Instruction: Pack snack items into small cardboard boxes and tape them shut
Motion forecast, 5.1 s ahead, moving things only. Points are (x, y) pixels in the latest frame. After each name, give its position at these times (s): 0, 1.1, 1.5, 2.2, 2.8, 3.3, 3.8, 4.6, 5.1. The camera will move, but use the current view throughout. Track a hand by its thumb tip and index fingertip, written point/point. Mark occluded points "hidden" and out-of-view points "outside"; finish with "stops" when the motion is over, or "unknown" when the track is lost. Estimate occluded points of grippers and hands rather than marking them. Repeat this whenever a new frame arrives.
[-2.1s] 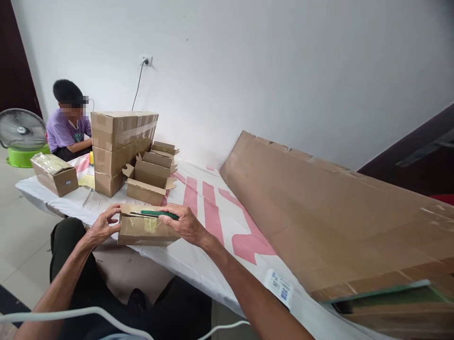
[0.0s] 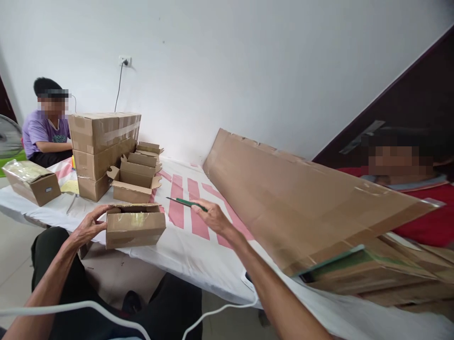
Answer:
small cardboard box with notched flaps: (135, 226) (133, 219) (134, 221) (135, 219) (134, 217) (140, 213) (132, 215) stops
green utility knife: (187, 203) (189, 233) stops
left hand: (113, 222)/(116, 208) (114, 230)/(116, 199) (114, 230)/(118, 199) (115, 226)/(115, 196) (115, 224)/(106, 202) unknown
right hand: (192, 207)/(186, 206) (148, 229)/(154, 203) (144, 212)/(147, 194) (154, 204)/(151, 196) (163, 201)/(155, 197) (165, 204)/(156, 198) (161, 210)/(152, 208) (159, 210)/(154, 221) (158, 210)/(154, 221)

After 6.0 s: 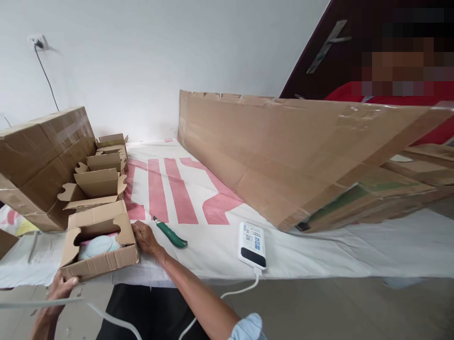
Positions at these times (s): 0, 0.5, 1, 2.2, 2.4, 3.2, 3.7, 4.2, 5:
small cardboard box with notched flaps: (100, 243) (98, 248) (93, 253) (113, 240) (113, 239) (113, 244) (109, 248) (97, 249) (99, 249)
green utility knife: (170, 234) (170, 234) (170, 234) (170, 234) (170, 234) (166, 235) (164, 235) (163, 245) (163, 245)
teal and pink wet wipes pack: (99, 246) (99, 246) (99, 246) (99, 246) (99, 246) (99, 246) (99, 246) (99, 246) (110, 248)
right hand: (132, 224)/(133, 235) (133, 226)/(135, 237) (134, 222)/(131, 222) (136, 242)/(136, 213) (137, 239)/(137, 213) (152, 224)/(152, 214) (169, 237)/(169, 233) (172, 224)/(171, 220) (125, 254)/(124, 243)

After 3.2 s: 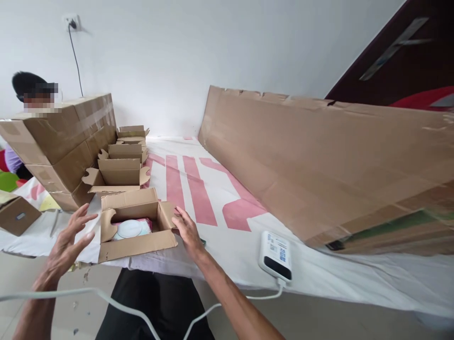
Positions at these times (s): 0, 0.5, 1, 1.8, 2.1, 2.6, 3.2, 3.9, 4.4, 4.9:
small cardboard box with notched flaps: (136, 229) (136, 231) (131, 231) (127, 231) (127, 232) (129, 233) (130, 233) (140, 238) (137, 235) (137, 235)
green utility knife: (187, 229) (185, 229) (192, 237) stops
teal and pink wet wipes pack: (133, 229) (133, 229) (133, 229) (128, 233) (128, 233) (128, 233) (125, 231) (147, 198) (133, 201) (121, 181)
left hand: (95, 234)/(98, 217) (123, 232)/(120, 224) (100, 221)/(104, 221) (120, 248)/(99, 224) (121, 249)/(100, 224) (123, 254)/(106, 221) (121, 252)/(108, 218) (127, 249)/(122, 217) (123, 215)/(117, 181) (114, 187)/(115, 176)
right hand: (173, 216)/(172, 206) (186, 231)/(186, 228) (193, 219)/(191, 215) (144, 240)/(142, 230) (149, 234)/(139, 230) (145, 241)/(138, 231) (137, 242)/(131, 227) (158, 199)/(150, 177) (142, 194)/(139, 179) (138, 179)/(131, 171)

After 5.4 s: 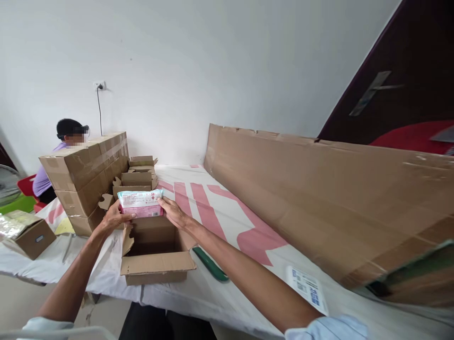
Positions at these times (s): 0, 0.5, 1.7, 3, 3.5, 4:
small cardboard box with notched flaps: (157, 251) (157, 251) (157, 251) (158, 254) (200, 194) hidden
teal and pink wet wipes pack: (140, 203) (141, 204) (143, 200) (84, 204) (81, 227) (130, 241)
left hand: (138, 216)/(133, 202) (139, 214)/(134, 203) (139, 210)/(134, 200) (79, 216)/(76, 194) (78, 237)/(69, 217) (124, 248)/(122, 230)
right hand: (157, 197)/(149, 198) (157, 197)/(148, 198) (159, 192)/(148, 194) (182, 235)/(187, 221) (229, 212)/(232, 218) unknown

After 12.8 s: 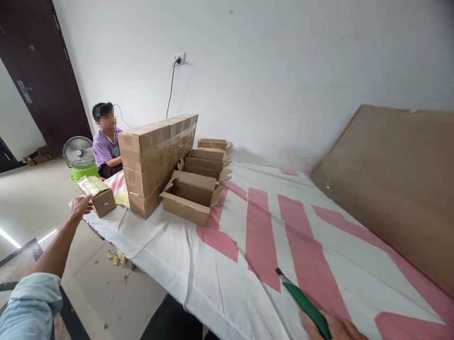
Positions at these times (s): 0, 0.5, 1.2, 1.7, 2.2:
small cardboard box sealed with yellowish tape: (98, 195) (100, 200) (188, 244) (190, 241) (190, 241)
left hand: (92, 195)/(90, 200) (98, 201)/(96, 204) (209, 278)/(205, 294) (201, 276)/(198, 275) (205, 271)/(213, 275)

